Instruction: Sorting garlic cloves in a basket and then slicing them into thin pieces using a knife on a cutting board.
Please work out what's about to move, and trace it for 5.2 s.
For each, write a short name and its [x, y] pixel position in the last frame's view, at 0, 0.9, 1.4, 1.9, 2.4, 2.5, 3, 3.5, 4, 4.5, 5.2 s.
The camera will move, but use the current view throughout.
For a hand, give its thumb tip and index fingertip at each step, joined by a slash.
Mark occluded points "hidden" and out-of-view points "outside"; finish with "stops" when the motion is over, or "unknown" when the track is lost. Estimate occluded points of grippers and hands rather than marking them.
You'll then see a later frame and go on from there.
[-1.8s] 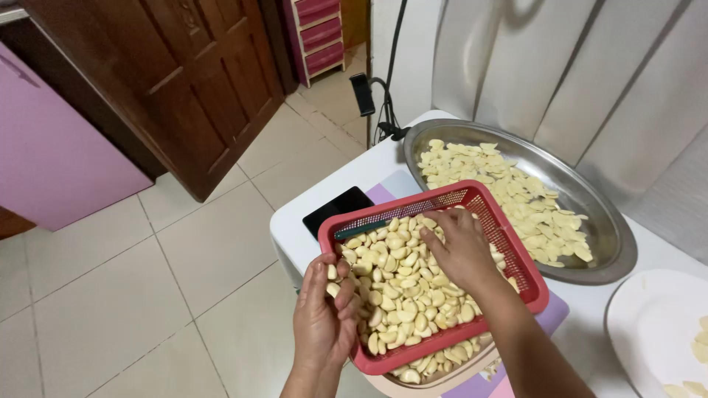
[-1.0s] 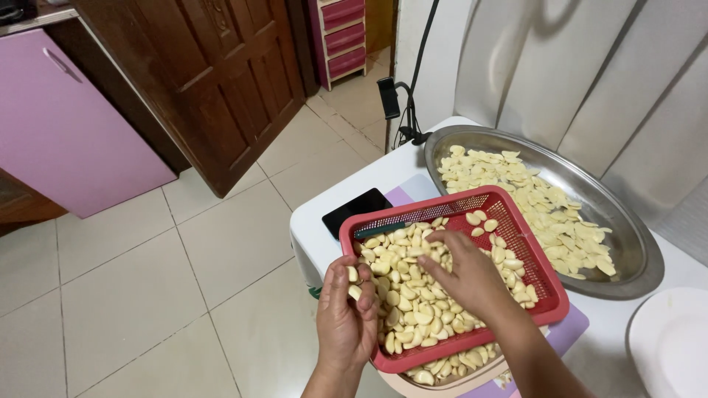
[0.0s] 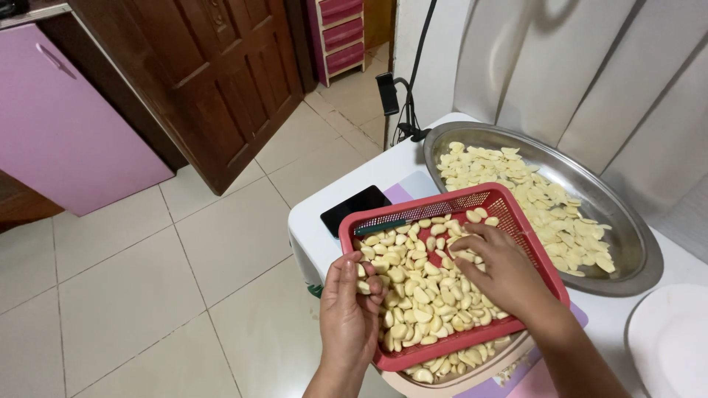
handful of peeled garlic cloves: [363, 281] [362, 283] [366, 285] [393, 279] [373, 277] [369, 278] [375, 281] [372, 280] stops
left hand: [346, 262]/[361, 255] [347, 266]/[361, 256] [352, 267]/[365, 258] [392, 268]/[396, 251] [371, 246]/[379, 235] [370, 245]/[374, 234] [375, 250]/[381, 240] [371, 251]/[376, 240] [371, 249]/[376, 238] [367, 251]/[373, 239] [361, 249]/[369, 238]
right hand: [457, 261]/[454, 251] [462, 273]/[478, 238] [452, 270]/[441, 233] [462, 263]/[455, 241] [463, 318]/[493, 247] [456, 315]/[490, 247] [457, 287]/[449, 235] [501, 282]/[504, 243] [465, 306]/[471, 270] [446, 284]/[448, 264] [516, 292]/[512, 256]

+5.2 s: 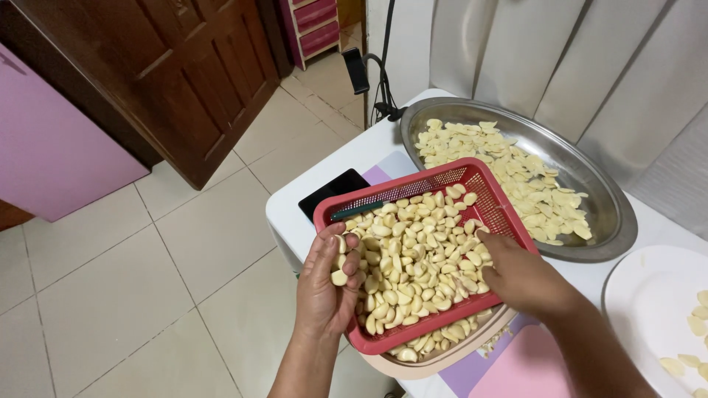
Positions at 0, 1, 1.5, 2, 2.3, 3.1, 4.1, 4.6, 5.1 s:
handful of peeled garlic cloves: [340, 266] [358, 273] [370, 265] [357, 271] [356, 271] [360, 266] outside outside outside
left hand: [331, 238]/[339, 226] [357, 242]/[368, 232] [376, 237]/[381, 230] [361, 248]/[372, 231] [359, 247]/[357, 238] [361, 245]/[363, 230] outside outside outside
right hand: [490, 269]/[486, 235] [440, 249]/[429, 248] [474, 231]/[467, 220] [448, 272]/[442, 260] [451, 228]/[452, 200] [420, 264]/[411, 239] outside outside outside

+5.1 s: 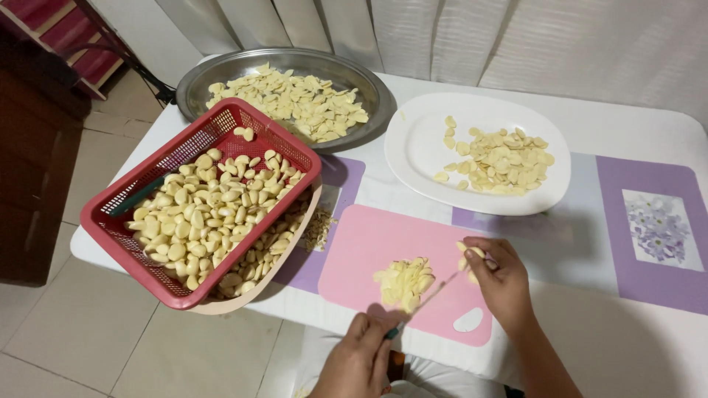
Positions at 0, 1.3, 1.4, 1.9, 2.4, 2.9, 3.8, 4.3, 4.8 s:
small knife with dark green handle: [412, 313] [381, 293] [377, 292] [346, 305] [387, 308] [415, 321] [419, 315] stops
peeled garlic clove: hidden [393, 292] [391, 287] [417, 259] [439, 281] [445, 290] stops
left hand: [384, 345]/[397, 322] [354, 336]/[364, 312] [350, 339]/[362, 312] [327, 337]/[331, 309] [369, 346]/[378, 306] [399, 356]/[407, 325] [397, 358]/[412, 319] stops
right hand: [469, 257]/[465, 246] [392, 299]/[389, 285] [389, 294]/[386, 281] [419, 271]/[417, 258] [443, 291]/[441, 276] [447, 300]/[449, 288] stops

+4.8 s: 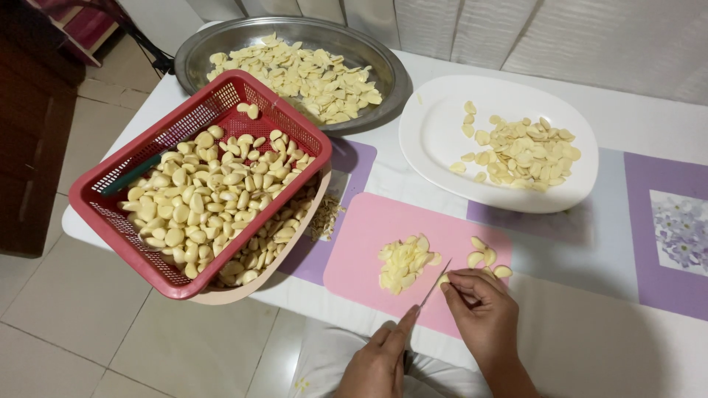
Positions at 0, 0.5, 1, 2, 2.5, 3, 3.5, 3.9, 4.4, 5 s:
left hand: [394, 357]/[412, 310] [399, 351]/[414, 311] [403, 345]/[414, 305] [398, 351]/[412, 305] [398, 359]/[415, 308] [395, 357]/[413, 311] [390, 362]/[409, 317] [400, 348]/[415, 304] [395, 357]/[412, 312] [398, 350]/[416, 304]

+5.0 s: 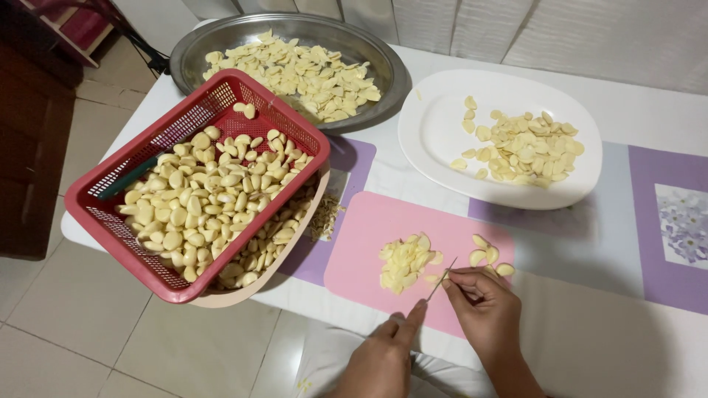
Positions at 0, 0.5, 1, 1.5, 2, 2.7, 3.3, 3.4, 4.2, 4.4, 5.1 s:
small knife with dark green handle: [427, 300] [421, 307] [423, 304] [420, 311] [427, 303] [424, 309] [425, 308] [427, 306] [424, 310] [421, 313] [426, 306]
left hand: [399, 349]/[417, 303] [394, 356]/[411, 308] [396, 353]/[412, 307] [391, 361]/[408, 315] [399, 354]/[417, 307] [394, 359]/[412, 314] [396, 359]/[415, 311] [398, 358]/[418, 307] [397, 359]/[413, 315] [393, 362]/[410, 318] [400, 354]/[415, 309]

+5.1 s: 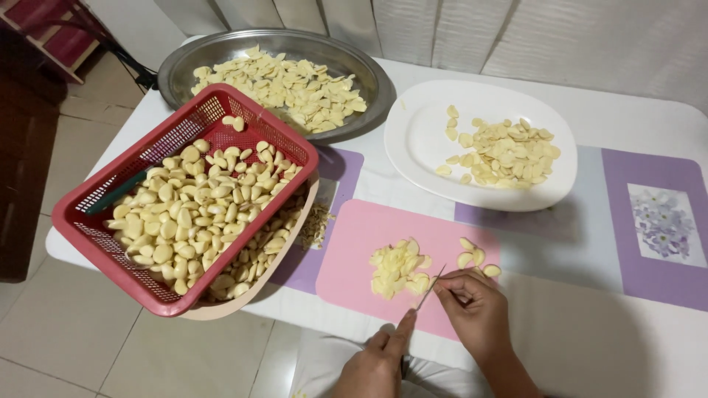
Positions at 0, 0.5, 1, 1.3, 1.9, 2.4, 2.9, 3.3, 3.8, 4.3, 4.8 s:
small knife with dark green handle: [417, 308] [414, 307] [396, 326] [399, 306] [328, 286] [341, 266] [349, 262] [339, 257] [316, 290] [401, 306] [404, 311]
peeled garlic clove: [435, 281] [435, 284] [488, 221] hidden hidden hidden hidden hidden hidden hidden hidden
peeled garlic clove: hidden hidden hidden [469, 244] [412, 235] [365, 228] [366, 227] [372, 225] [436, 262] [437, 284] [443, 279]
left hand: [393, 357]/[406, 312] [387, 355]/[401, 308] [369, 342]/[391, 326] [377, 325]/[394, 311] [322, 317]/[323, 288] [333, 308]/[335, 276] [339, 320]/[339, 270] [324, 303]/[330, 258] [300, 314]/[314, 289] [379, 355]/[392, 308] [382, 355]/[395, 316]
right hand: [437, 292]/[437, 290] [437, 294]/[436, 285] [495, 232]/[494, 224] [472, 249]/[471, 236] [374, 233]/[366, 224] [370, 236]/[370, 226] [371, 235]/[371, 226] [377, 236]/[374, 218] [436, 279]/[433, 256] [440, 304]/[442, 281] [446, 292]/[445, 279]

